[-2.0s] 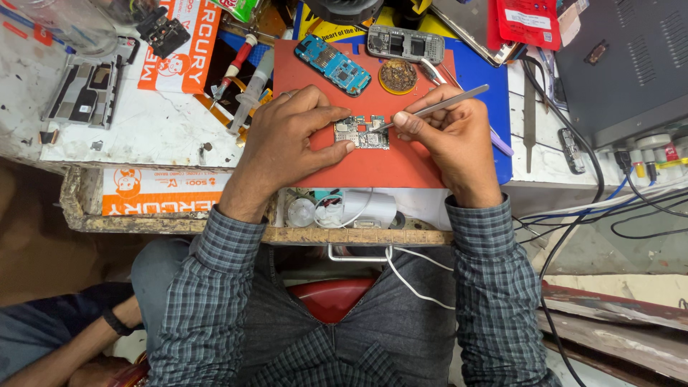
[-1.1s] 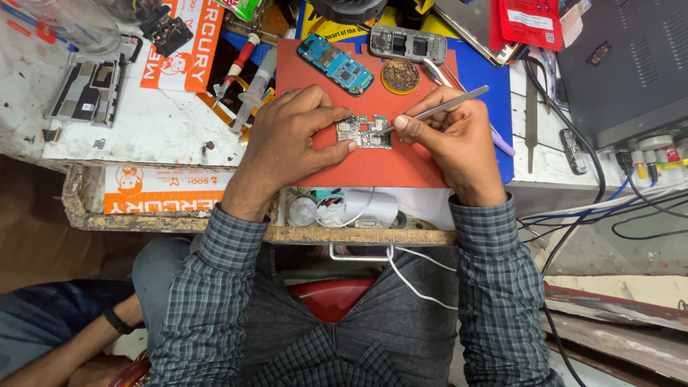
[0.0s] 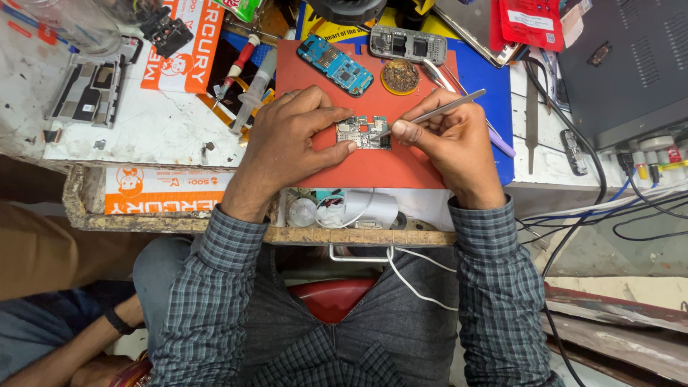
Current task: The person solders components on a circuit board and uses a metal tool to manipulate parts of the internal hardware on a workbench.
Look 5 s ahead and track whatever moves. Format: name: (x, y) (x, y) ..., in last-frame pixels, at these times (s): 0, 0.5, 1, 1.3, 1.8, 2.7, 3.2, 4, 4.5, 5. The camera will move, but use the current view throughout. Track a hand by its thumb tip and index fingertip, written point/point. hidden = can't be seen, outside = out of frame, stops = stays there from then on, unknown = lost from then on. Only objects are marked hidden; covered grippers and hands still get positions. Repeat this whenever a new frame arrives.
right hand: (397, 128)/(405, 122) (404, 124)/(414, 120) (404, 123)/(412, 121) (406, 123)/(414, 120) (408, 120)/(418, 117) (411, 118)/(419, 114) (404, 122)/(412, 121) (401, 123)/(409, 122) stops

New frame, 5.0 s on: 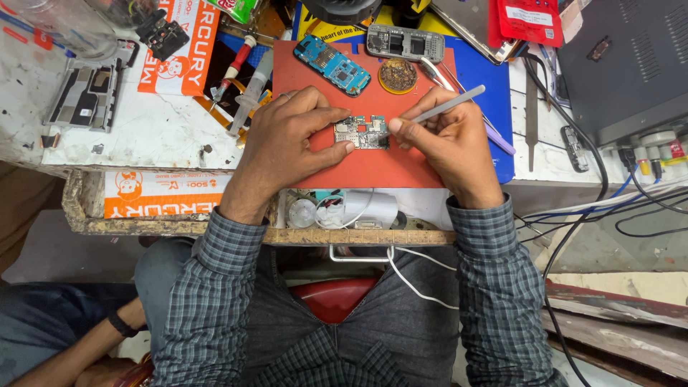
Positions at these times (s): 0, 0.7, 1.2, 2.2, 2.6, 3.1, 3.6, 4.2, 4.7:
thin flat metal hand tool: (431, 113) (431, 111) (428, 110) (436, 110) (438, 111) (438, 112) (461, 96) (454, 87) (422, 86)
right hand: (396, 124)/(404, 122) (395, 120)/(403, 122) (395, 117)/(403, 120) (402, 119)/(411, 120) (405, 119)/(414, 121) (406, 119)/(413, 121) (430, 94)/(442, 95) (423, 83)/(429, 81) (396, 104)/(390, 95)

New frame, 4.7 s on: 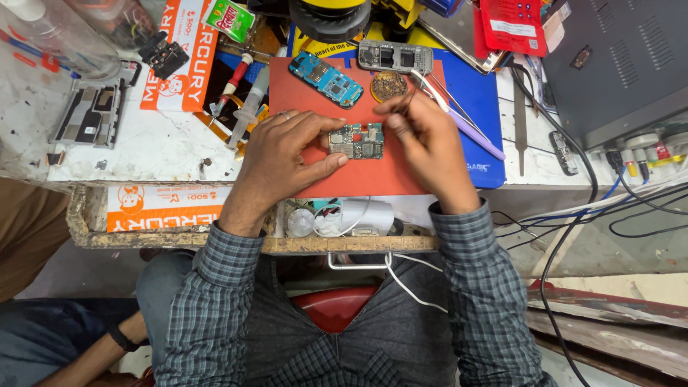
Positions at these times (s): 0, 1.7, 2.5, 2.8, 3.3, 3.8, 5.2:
thin flat metal hand tool: (412, 99) (474, 92) stops
purple-handled soldering iron: hidden hidden hidden outside (495, 262) (500, 157) (440, 155)
left hand: (346, 158)/(337, 126) (341, 156)/(337, 123) (340, 157)/(337, 123) (343, 157)/(339, 123) (343, 153)/(340, 120) (340, 151)/(338, 116) (336, 145)/(334, 116)
right hand: (387, 116)/(382, 108) outside outside (679, 322)/(685, 310) (502, 340)/(510, 290) (520, 194)/(525, 186) (442, 154)/(441, 150)

